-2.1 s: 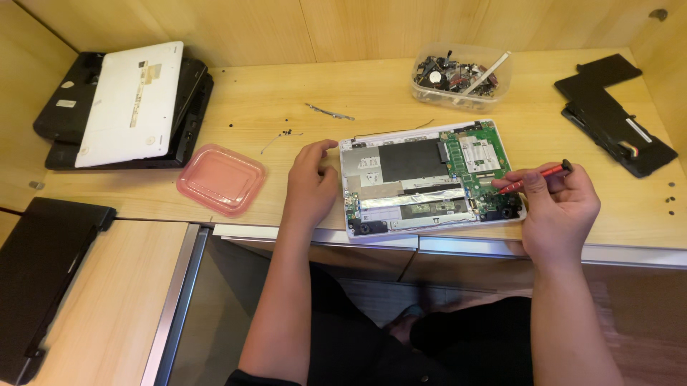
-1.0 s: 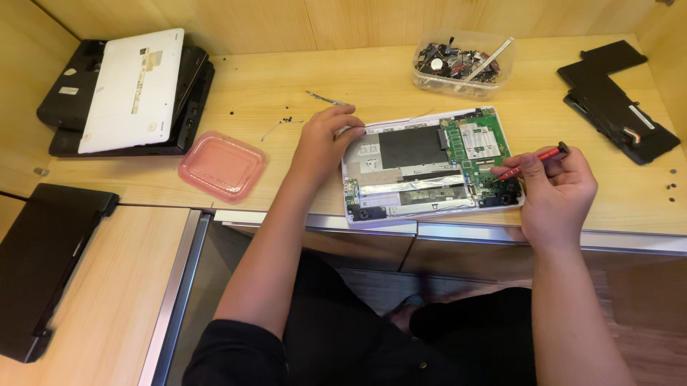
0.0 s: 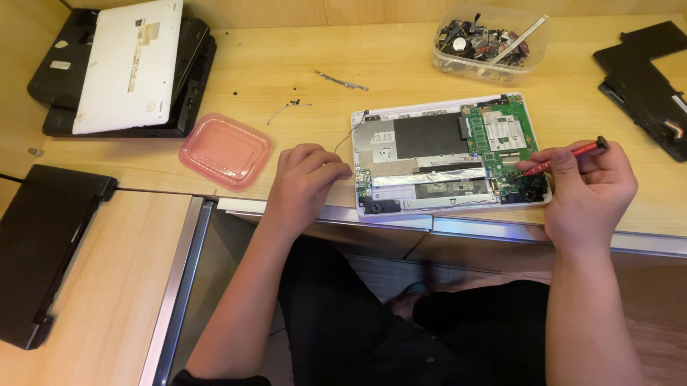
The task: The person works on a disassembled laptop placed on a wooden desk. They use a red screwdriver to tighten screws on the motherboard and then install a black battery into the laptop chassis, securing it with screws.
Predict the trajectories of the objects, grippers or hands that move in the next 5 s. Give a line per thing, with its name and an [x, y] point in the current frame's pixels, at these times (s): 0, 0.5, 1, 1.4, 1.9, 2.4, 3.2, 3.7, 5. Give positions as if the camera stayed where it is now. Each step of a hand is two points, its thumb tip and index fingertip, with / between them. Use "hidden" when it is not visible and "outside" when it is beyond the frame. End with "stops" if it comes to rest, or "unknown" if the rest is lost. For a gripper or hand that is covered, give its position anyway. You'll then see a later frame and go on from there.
thin black wire: [341, 140] [339, 136] [340, 136] [341, 135] [367, 141] [353, 141] [362, 142] stops
left hand: [341, 170]/[346, 174] [346, 166]/[355, 165] [348, 167]/[357, 167] [349, 166]/[361, 168] [361, 178]/[377, 183] [345, 173]/[357, 178] [343, 177]/[355, 181] [358, 183]/[359, 181] [374, 191]/[360, 171]

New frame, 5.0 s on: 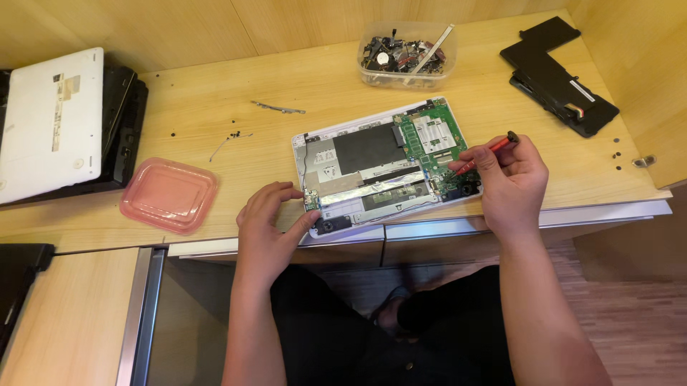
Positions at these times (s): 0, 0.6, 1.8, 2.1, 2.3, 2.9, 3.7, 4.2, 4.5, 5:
left hand: [319, 212]/[303, 195] [319, 212]/[302, 196] [309, 199]/[297, 188] [305, 199]/[291, 184] [221, 206]/[206, 194] [173, 133]/[174, 134] [211, 217]/[242, 197] [295, 192]/[280, 172] [291, 194]/[281, 180] [229, 163]/[214, 146]

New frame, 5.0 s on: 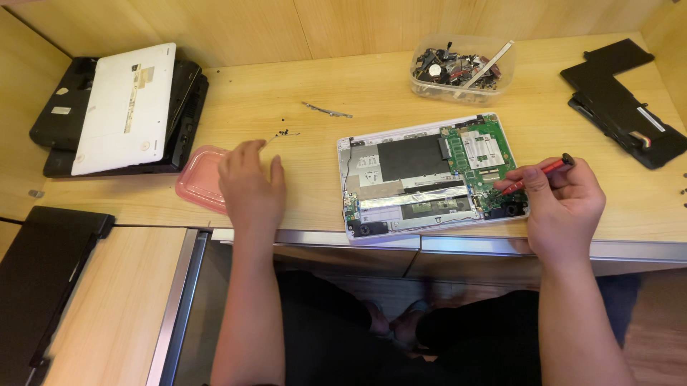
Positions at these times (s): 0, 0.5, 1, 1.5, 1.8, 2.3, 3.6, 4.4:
red screwdriver: [535, 177] [556, 175] [546, 177] [457, 198] [460, 202] [582, 164] [535, 136] [535, 136]
black L-shaped laptop battery: [620, 102] [620, 102] [620, 102] [620, 102] [620, 102] [620, 102] [651, 95] outside
left hand: [275, 159]/[263, 142] [339, 181]/[334, 158] [347, 186]/[343, 162] [356, 199]/[347, 159] [379, 247]/[386, 207] [377, 246]/[387, 208] [351, 190]/[345, 155] [343, 186]/[339, 155]
right hand: [530, 163]/[541, 175] [562, 157]/[561, 169] [550, 158]/[551, 172] [455, 204]/[454, 206] [459, 204]/[452, 198] [574, 163]/[574, 169] [674, 131]/[679, 122] outside

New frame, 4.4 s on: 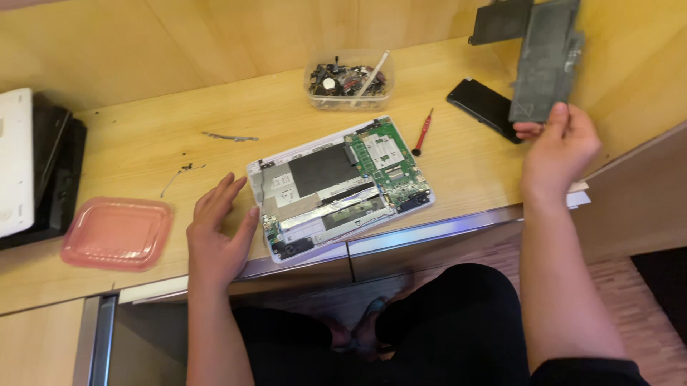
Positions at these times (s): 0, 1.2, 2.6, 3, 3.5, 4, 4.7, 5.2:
black L-shaped laptop battery: [541, 54] [341, 197] [307, 206] [299, 213] stops
thin black wire: [262, 189] [255, 193] [228, 182] [229, 182] [227, 184] stops
left hand: [256, 210]/[245, 179] [270, 223]/[252, 243] [232, 205]/[235, 210] [235, 203]/[235, 209] stops
right hand: [563, 106]/[550, 106] [426, 191]/[413, 187] [367, 202]/[363, 200] [334, 234]/[322, 198] [332, 234]/[318, 202] [331, 237]/[319, 213] stops

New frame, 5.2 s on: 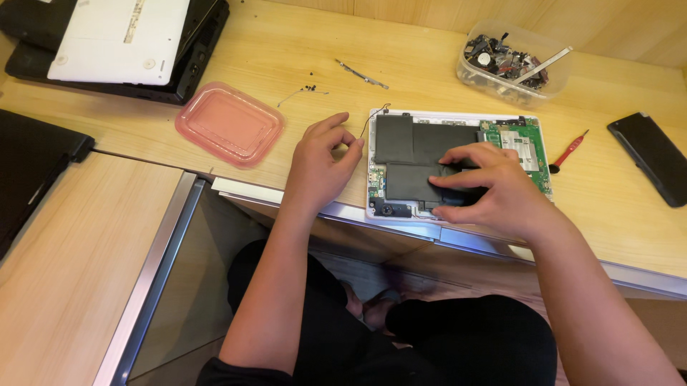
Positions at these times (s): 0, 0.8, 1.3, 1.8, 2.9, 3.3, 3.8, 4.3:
black L-shaped laptop battery: [422, 179] [414, 184] [416, 186] [418, 183] [473, 200] [449, 201] [455, 228] [409, 195]
thin black wire: [366, 121] [367, 126] [367, 124] [366, 124] [414, 133] stops
left hand: [360, 144]/[355, 151] [361, 145]/[357, 153] [361, 145]/[357, 152] [360, 144]/[356, 154] [389, 175]/[345, 123] [449, 236]/[444, 248] [434, 243]/[423, 234] [416, 130]/[405, 113]
right hand: [438, 214]/[436, 185] [427, 221]/[428, 187] [445, 230]/[441, 181] [457, 220]/[448, 160] [523, 218]/[552, 207] [512, 353]/[547, 237] [509, 243]/[505, 226] [506, 249]/[506, 224]

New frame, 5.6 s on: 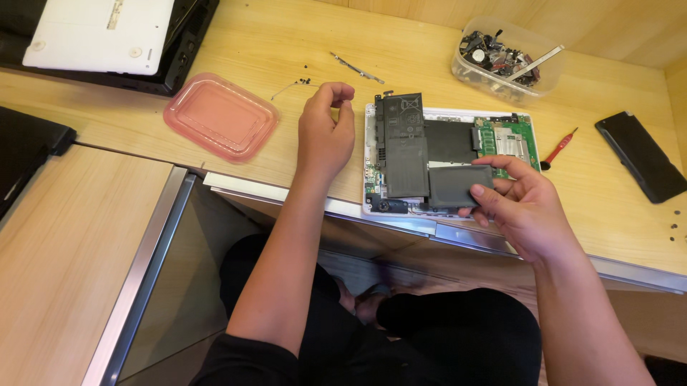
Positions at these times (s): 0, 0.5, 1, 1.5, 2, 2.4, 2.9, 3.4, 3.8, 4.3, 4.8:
black L-shaped laptop battery: [408, 166] [400, 167] [469, 165] [521, 222] [369, 263] [411, 250] [413, 233] [406, 227] [436, 175] [424, 176] [422, 177]
left hand: [344, 105]/[353, 95] [368, 114]/[372, 98] [356, 109]/[364, 91] [396, 145]/[393, 121] [393, 291]/[350, 213] [402, 286]/[424, 206] [446, 225]/[457, 253] [395, 161]/[422, 201] [335, 136]/[339, 119] [354, 161]/[367, 134] [365, 166]/[374, 133]
right hand: [474, 193]/[475, 165] [457, 228]/[455, 174] [520, 244]/[544, 193] [507, 321]/[565, 300] [376, 371]/[419, 339] [603, 197]/[657, 174] [612, 198]/[602, 185] [496, 252]/[495, 226] [509, 205]/[513, 186] [493, 202]/[501, 174] [497, 195]/[501, 172]

